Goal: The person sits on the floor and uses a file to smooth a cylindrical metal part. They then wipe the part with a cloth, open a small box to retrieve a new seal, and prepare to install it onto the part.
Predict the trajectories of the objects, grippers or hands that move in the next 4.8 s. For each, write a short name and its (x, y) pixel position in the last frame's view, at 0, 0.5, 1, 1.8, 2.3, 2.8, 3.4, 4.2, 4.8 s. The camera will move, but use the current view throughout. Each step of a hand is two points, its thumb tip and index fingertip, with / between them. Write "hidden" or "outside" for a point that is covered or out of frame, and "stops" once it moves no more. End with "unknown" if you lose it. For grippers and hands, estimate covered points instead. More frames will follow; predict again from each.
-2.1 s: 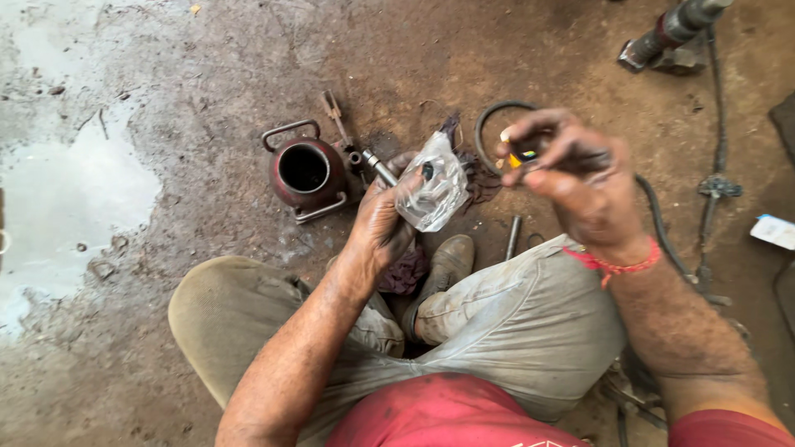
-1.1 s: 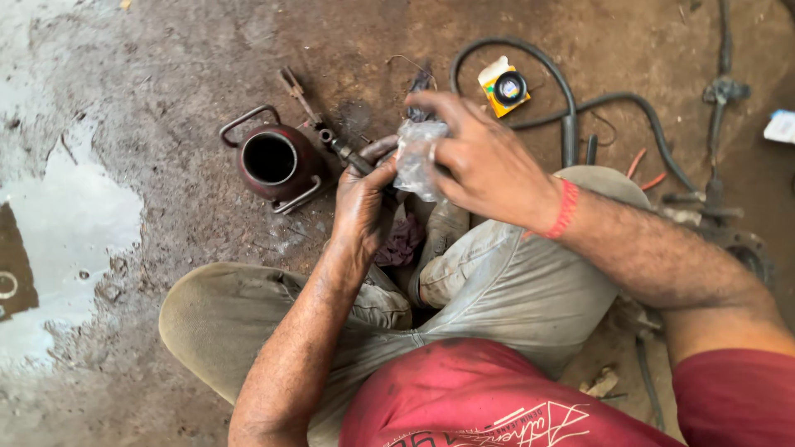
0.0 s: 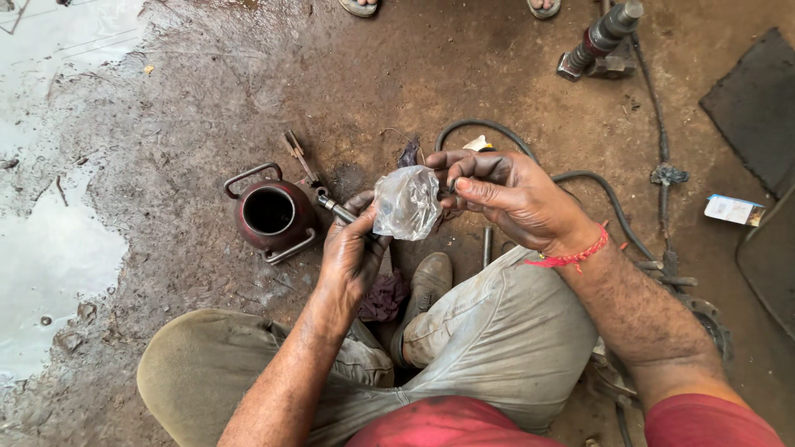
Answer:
cylindrical metal plunger rod: (348, 217) (351, 214) (354, 214) (369, 206) (360, 215) (370, 231) (388, 209) (416, 219) (393, 199)
small clear plastic bag: (406, 202) (415, 207) (410, 221) (414, 219) (434, 196) (481, 192) stops
small black rubber seal: hidden hidden hidden hidden hidden hidden hidden (422, 208) (390, 198)
left hand: (374, 205)/(372, 194) (380, 208)/(376, 196) (384, 209)/(379, 199) (393, 211)/(386, 193) (378, 212)/(378, 204) (364, 203)/(377, 204) (388, 213)/(402, 201) (430, 222)/(413, 201) (398, 202)/(394, 207)
right hand: (464, 184)/(456, 183) (437, 201)/(436, 196) (428, 218)/(431, 204) (437, 209)/(440, 194) (453, 180)/(461, 170) (496, 183)/(501, 187) (470, 195)/(463, 190) (435, 210)/(430, 197) (508, 147)/(503, 144)

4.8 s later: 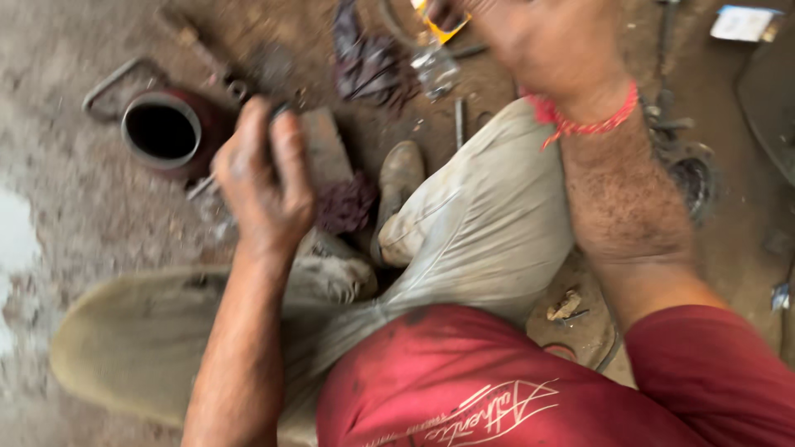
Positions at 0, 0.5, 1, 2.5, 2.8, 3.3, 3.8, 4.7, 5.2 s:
cylindrical metal plunger rod: (278, 119) (249, 116) hidden hidden hidden hidden hidden hidden hidden
thin metal wire rod: hidden hidden hidden (351, 141) (345, 169) (361, 171) (378, 167) (365, 167) (389, 153)
maroon cloth rag: (347, 202) (347, 202) (347, 202) (347, 202) (347, 202) (325, 184) stops
small black rubber seal: (272, 118) (252, 109) hidden hidden hidden hidden hidden hidden hidden
left hand: (285, 123)/(287, 129) (255, 109)/(270, 143) (290, 128)/(291, 135) (337, 228)/(330, 224) (336, 215)/(317, 198) (317, 188)/(306, 164) (319, 192)/(309, 167) (311, 190)/(301, 160) (310, 193)/(300, 166)
right hand: outside (507, 159)/(500, 147) (495, 159)/(499, 168) (383, 145)/(382, 138) (353, 167)/(354, 159) (366, 172)/(369, 164) (397, 163)/(403, 164) (378, 165)/(381, 162) (410, 175)/(406, 169)

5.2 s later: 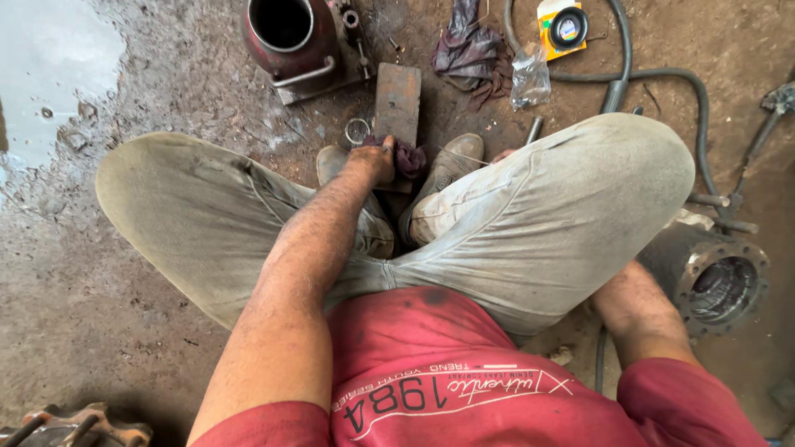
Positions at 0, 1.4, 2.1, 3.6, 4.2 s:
cylindrical metal plunger rod: hidden (467, 52) (448, 65) (445, 50) (445, 66)
thin metal wire rod: (472, 159) (748, 85) (514, 139) (486, 93) (489, 87)
maroon cloth rag: (402, 158) (437, 164) stops
small black rubber seal: hidden (472, 45) (451, 59) (446, 44) (447, 62)
left hand: (385, 162)/(387, 135) (478, 54)/(479, 50) (466, 67)/(450, 52) (453, 44)/(447, 60) (450, 59)/(439, 87)
right hand: (482, 186)/(480, 180) outside (497, 122)/(482, 103) (489, 94)/(467, 101) (499, 95)/(478, 108)

